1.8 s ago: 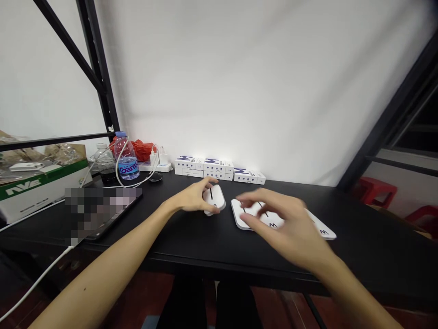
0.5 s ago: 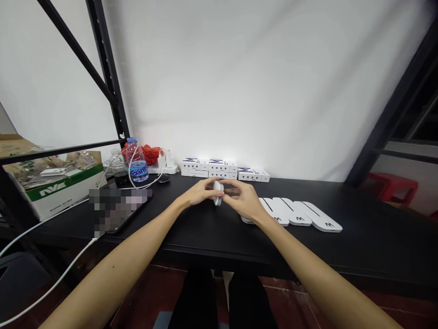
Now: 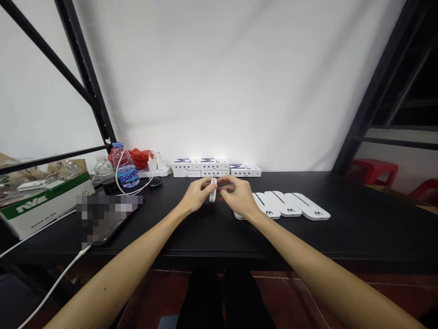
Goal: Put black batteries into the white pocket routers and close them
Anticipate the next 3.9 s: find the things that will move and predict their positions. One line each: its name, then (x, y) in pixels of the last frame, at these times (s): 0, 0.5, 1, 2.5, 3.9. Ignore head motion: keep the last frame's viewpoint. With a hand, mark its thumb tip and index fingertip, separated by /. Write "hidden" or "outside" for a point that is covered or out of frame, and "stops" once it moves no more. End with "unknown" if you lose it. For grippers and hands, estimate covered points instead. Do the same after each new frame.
white pocket router: (213, 190) (211, 192) (210, 195) (196, 208) (189, 199)
white router back cover: hidden hidden (212, 195) (209, 198) (193, 197)
left hand: (215, 183)/(217, 181) (215, 197)/(214, 179) (215, 202)/(213, 181) (192, 222)/(192, 194) (195, 215)/(189, 181)
right hand: (221, 191)/(214, 184) (215, 190)/(211, 186) (215, 197)/(210, 188) (205, 196)/(201, 196) (192, 194)/(192, 184)

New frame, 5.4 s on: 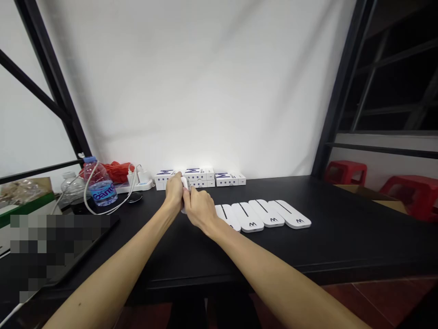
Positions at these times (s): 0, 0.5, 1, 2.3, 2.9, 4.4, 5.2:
white pocket router: (184, 193) (174, 188) (183, 204) (151, 204) (162, 227) (147, 225) (137, 230)
white pocket router: (228, 217) (228, 217) (228, 217) (172, 201) (165, 201) (165, 201) (154, 198)
white pocket router: (247, 216) (247, 216) (247, 216) (247, 216) (247, 216) (247, 216) (171, 197)
white pocket router: (266, 213) (266, 213) (266, 213) (204, 199) (201, 198) (189, 197) (224, 200)
white pocket router: (289, 214) (289, 214) (289, 214) (222, 198) (202, 226) (170, 219) (161, 223)
left hand: (180, 173)/(179, 180) (164, 173)/(178, 175) (188, 191)/(186, 191) (177, 202)/(172, 197) (172, 225)/(179, 220) (174, 209)/(177, 203) (180, 209)/(181, 200)
right hand: (184, 189)/(186, 199) (181, 190)/(181, 196) (197, 187)/(199, 191) (196, 194)/(200, 192) (196, 219)/(188, 211) (183, 205)/(182, 200) (219, 189)/(218, 188)

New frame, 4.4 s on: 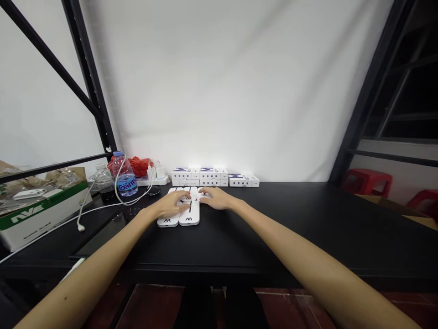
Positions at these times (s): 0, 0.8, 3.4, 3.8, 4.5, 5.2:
white pocket router: (169, 216) (161, 219) (163, 213) stops
white pocket router: (205, 194) (238, 199) (224, 200) stops
white pocket router: (190, 212) (181, 215) stops
white router back cover: hidden hidden (243, 200) (273, 209) stops
black battery: hidden hidden hidden (223, 201) (227, 201) (255, 180)
left hand: (192, 203)/(193, 198) (197, 204)/(196, 196) (224, 186)/(228, 186) (219, 185)/(231, 192) (224, 184)/(232, 189) (220, 187)/(232, 192)
right hand: (200, 200)/(198, 196) (234, 189)/(233, 188) (240, 189)/(236, 184) (246, 191)/(242, 188) (224, 192)/(228, 192) (254, 175)/(249, 171)

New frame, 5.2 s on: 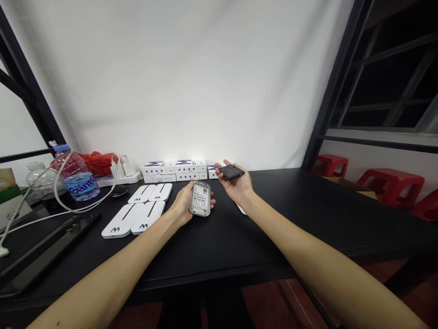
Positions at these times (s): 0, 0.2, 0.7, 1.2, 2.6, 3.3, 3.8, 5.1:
white pocket router: (201, 198) (200, 198) (205, 203) (208, 206) (198, 194) (204, 204) (204, 202) (193, 191)
white router back cover: (242, 208) (242, 208) (242, 208) (242, 208) (247, 205) (203, 200) (204, 200) (191, 190)
black battery: (231, 171) (234, 169) (212, 184) (211, 188) (199, 192) hidden hidden hidden
left hand: (195, 182)/(208, 186) (193, 181)/(208, 186) (202, 184)/(215, 189) (205, 181)/(219, 189) (201, 181)/(198, 179) (203, 181)/(209, 184) (201, 182)/(205, 183) (183, 173)/(185, 179)
right hand: (230, 165)/(225, 162) (235, 161)/(229, 158) (206, 173)/(213, 174) (206, 173)/(214, 179) (231, 201)/(229, 193) (208, 187)/(203, 180) (204, 185)/(199, 182) (199, 180)/(202, 199)

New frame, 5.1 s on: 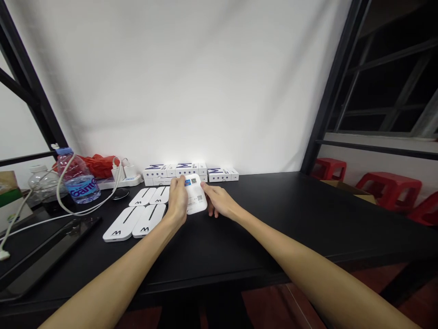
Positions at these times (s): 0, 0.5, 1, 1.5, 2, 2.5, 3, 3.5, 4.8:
white pocket router: (194, 194) (199, 187) (204, 195) (195, 190) (194, 190) (213, 204) (242, 202) (252, 208) (276, 202)
white pocket router: (149, 220) (149, 220) (149, 220) (149, 220) (149, 220) (149, 220) (150, 220) (168, 225) (182, 211)
left hand: (185, 176)/(187, 183) (190, 177)/(197, 192) (201, 178)/(204, 189) (189, 174)/(200, 176) (186, 175)/(190, 178) (206, 187)/(206, 192) (170, 199)/(164, 196) (181, 229)/(176, 213) (190, 197)/(190, 199)
right hand: (201, 184)/(203, 202) (201, 181)/(208, 203) (201, 184)/(212, 201) (197, 193)/(201, 195) (195, 196)/(195, 195) (200, 200)/(204, 177) (233, 198)/(232, 193) (239, 201)/(239, 200) (183, 219)/(181, 206)

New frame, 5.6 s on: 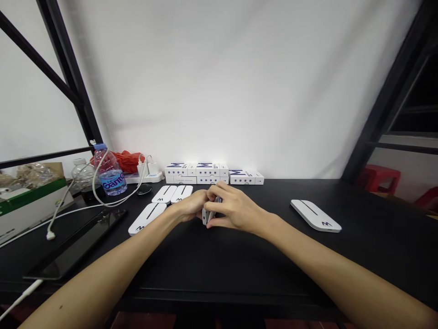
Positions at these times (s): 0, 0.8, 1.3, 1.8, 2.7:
white pocket router: (207, 213) (210, 206) (206, 202) (209, 204) (214, 208)
white router back cover: (211, 214) (238, 219) (274, 217) (293, 217) (293, 217)
black battery: hidden (210, 204) (206, 200) (209, 202) (226, 195)
left hand: (215, 205)/(215, 204) (214, 193)/(217, 196) (204, 183)/(217, 190) (207, 183)/(220, 191) (219, 190)/(218, 192)
right hand: (206, 223)/(209, 213) (228, 215)/(226, 205) (258, 209)/(247, 203) (262, 203)/(250, 196) (231, 183)/(232, 183)

